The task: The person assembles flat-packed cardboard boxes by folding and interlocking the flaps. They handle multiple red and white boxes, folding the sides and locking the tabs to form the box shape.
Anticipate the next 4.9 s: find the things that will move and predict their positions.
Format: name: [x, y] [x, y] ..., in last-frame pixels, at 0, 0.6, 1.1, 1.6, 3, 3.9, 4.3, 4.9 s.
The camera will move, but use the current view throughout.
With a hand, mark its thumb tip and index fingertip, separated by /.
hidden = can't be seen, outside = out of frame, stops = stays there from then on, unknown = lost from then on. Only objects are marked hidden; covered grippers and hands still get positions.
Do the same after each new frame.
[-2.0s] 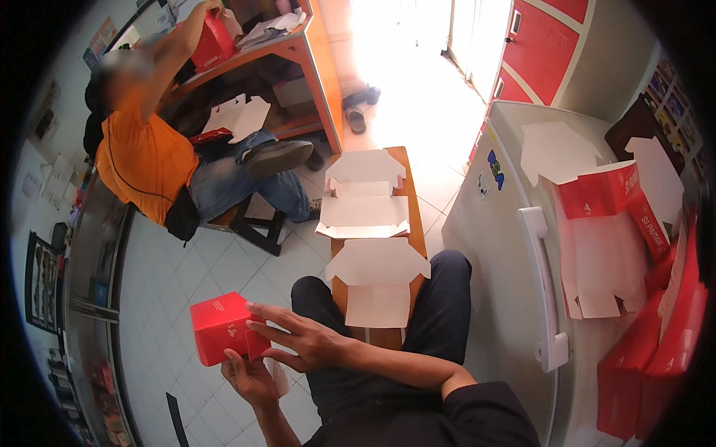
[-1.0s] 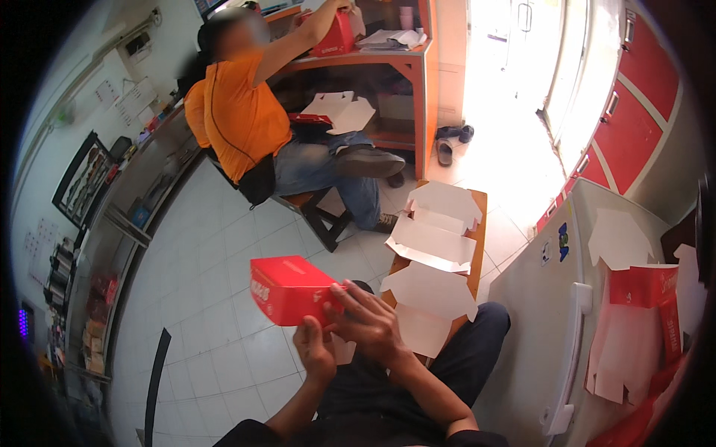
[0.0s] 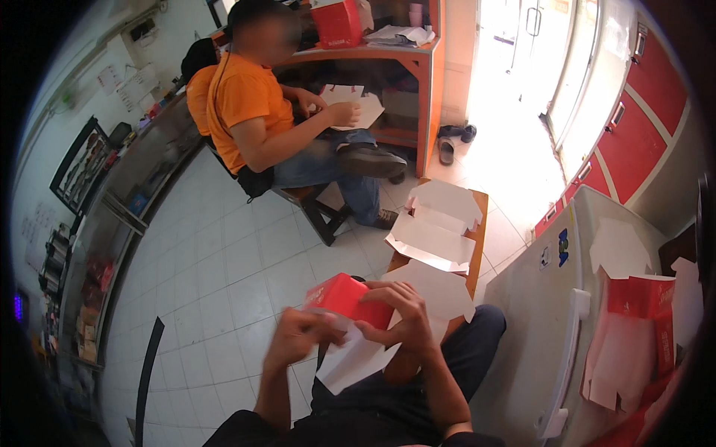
red and white cardboard box: [349, 316] [368, 368] [343, 315] [350, 338] [359, 327] [334, 325] [373, 306] [381, 307]
left hand: [329, 316]/[334, 335] [335, 368]/[355, 348] [312, 363]/[322, 327] [330, 369]/[340, 336] unknown
right hand: [361, 321]/[366, 298] [378, 332]/[370, 325] [398, 292]/[406, 279] [402, 286]/[405, 278] [377, 317]/[382, 292] [401, 317]/[402, 316] [435, 311]/[421, 296] [446, 309]/[431, 292]

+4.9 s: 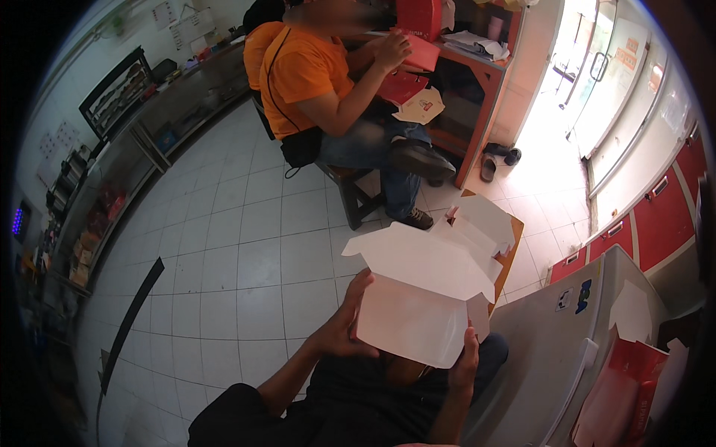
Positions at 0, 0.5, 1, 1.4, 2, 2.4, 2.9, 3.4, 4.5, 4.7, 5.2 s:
red and white cardboard box: [412, 310] [410, 306] [414, 309] [415, 310] [412, 317] [400, 326] [403, 327] [412, 335] [441, 319] [438, 310] [450, 308]
left hand: [380, 356]/[371, 278] [378, 350]/[372, 288] [383, 352]/[380, 293] [383, 354]/[385, 301] [384, 358]/[391, 306] [375, 363]/[384, 307] [380, 355]/[390, 330] [383, 357]/[393, 328] [396, 334]/[403, 329] [407, 333]/[414, 321] [413, 336]/[415, 330]
right hand: [472, 327]/[459, 306] [485, 331]/[465, 301] [430, 370]/[477, 304] [429, 371]/[476, 305] [441, 374]/[463, 319] [423, 384]/[442, 327] [421, 368]/[428, 335] [444, 366]/[452, 329] [457, 338]/[463, 333] [459, 323]/[467, 315] [476, 317]/[489, 293]

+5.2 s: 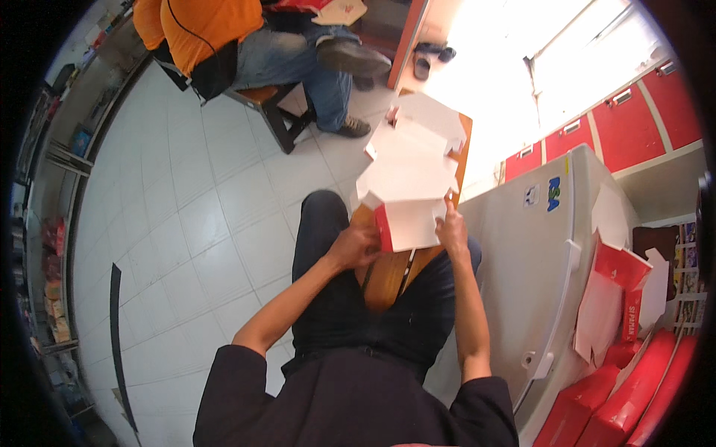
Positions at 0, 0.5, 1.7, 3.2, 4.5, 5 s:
left hand: [379, 254]/[379, 246] [379, 252]/[379, 246] [382, 254]/[383, 246] [390, 248]/[377, 211] [390, 249]/[377, 210] [379, 245]/[381, 225]
right hand: [438, 219]/[447, 193] [441, 215]/[450, 195] [391, 253]/[392, 242] [384, 211]/[389, 214] [436, 204]/[444, 195] [441, 200]/[447, 192]

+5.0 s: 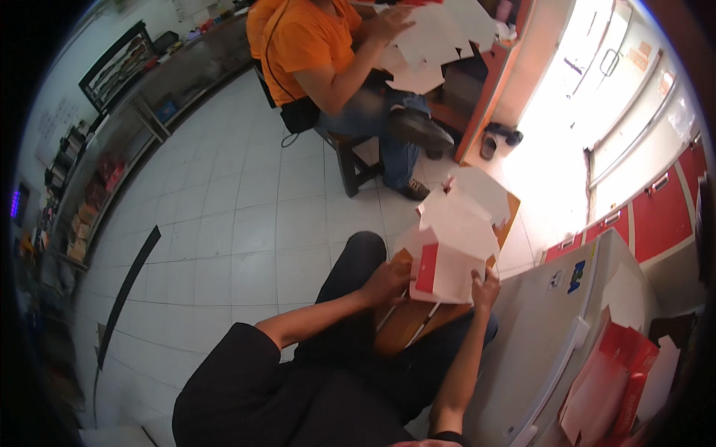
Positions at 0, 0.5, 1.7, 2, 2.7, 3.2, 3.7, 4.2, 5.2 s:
red and white cardboard box: [445, 266] [448, 262] [445, 267] [449, 270] [453, 270] [455, 273] [457, 273] [459, 275] [449, 272]
left hand: [407, 297]/[414, 278] [407, 298]/[413, 292] [412, 298]/[414, 293] [412, 302]/[417, 295] [415, 299]/[420, 276] [421, 301]/[423, 267] [423, 305]/[423, 269] [423, 300]/[423, 267] [426, 306]/[420, 268]
right hand: [474, 271]/[481, 265] [473, 270]/[483, 264] [466, 264]/[485, 253] [418, 302]/[423, 290] [423, 280]/[430, 284] [426, 269]/[430, 277] [428, 271]/[432, 278] [429, 271]/[432, 276] [467, 256]/[474, 255]

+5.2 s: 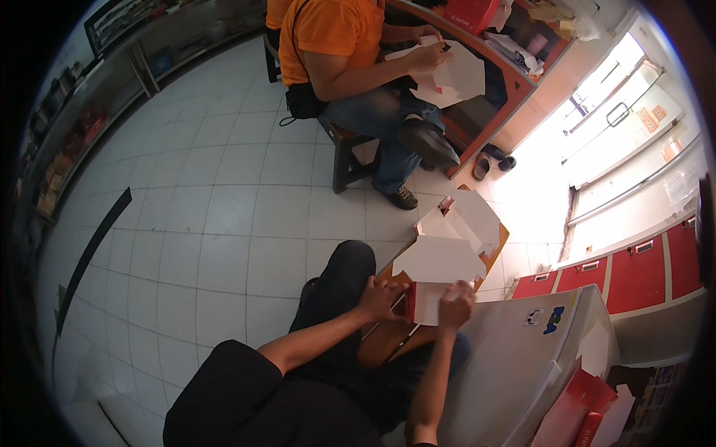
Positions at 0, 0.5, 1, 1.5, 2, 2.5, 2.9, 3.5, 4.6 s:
red and white cardboard box: [434, 294] [423, 291] [418, 293] [417, 292] [419, 295] [422, 296] [419, 313] [416, 316] [423, 303]
red and white flat-packed box: [459, 223] [459, 223] [459, 223] [459, 223] [459, 223] [459, 223] [459, 223] [459, 240] [472, 233]
left hand: [407, 323]/[405, 284] [400, 277]/[396, 270] [394, 265]/[387, 268] [394, 262]/[387, 266] [395, 266]/[386, 268] [393, 269]/[386, 269] [404, 285]/[400, 284] [408, 288]/[404, 284] [407, 277]/[403, 275]
right hand: [456, 282]/[462, 281] [454, 302]/[443, 307] [446, 301]/[440, 300] [443, 298]/[439, 302] [439, 300]/[434, 305] [459, 301]/[453, 304] [446, 254]/[454, 244] [467, 247]/[465, 245] [471, 257]/[477, 245]

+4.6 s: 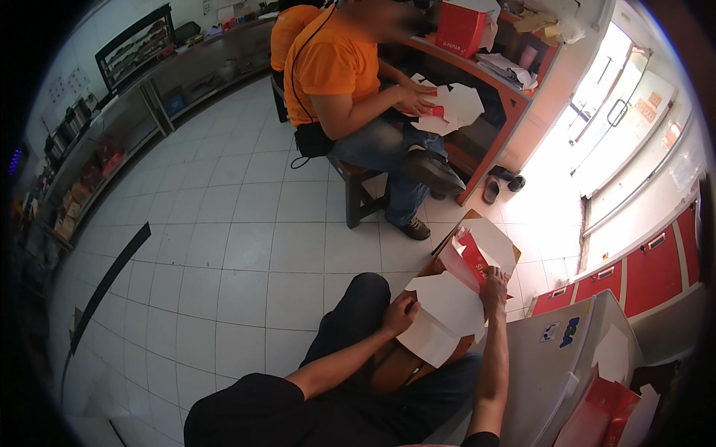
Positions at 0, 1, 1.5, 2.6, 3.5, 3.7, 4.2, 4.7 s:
red and white flat-packed box: [479, 255] [497, 243] [505, 247] [513, 250] [381, 277] [360, 278] [332, 274] [314, 284]
left hand: [418, 303]/[414, 303] [412, 301]/[406, 293] [408, 302]/[392, 288] [461, 312]/[460, 301] [346, 286]/[344, 275] [331, 286]/[325, 278] [320, 295]/[325, 287] [313, 275]/[316, 280]
right hand: [481, 279]/[485, 266] [506, 267]/[509, 266] [510, 261]/[511, 260] [510, 284]/[510, 281] [408, 341]/[436, 309] [391, 331]/[411, 303] [313, 354]/[326, 312] [341, 330]/[345, 303]

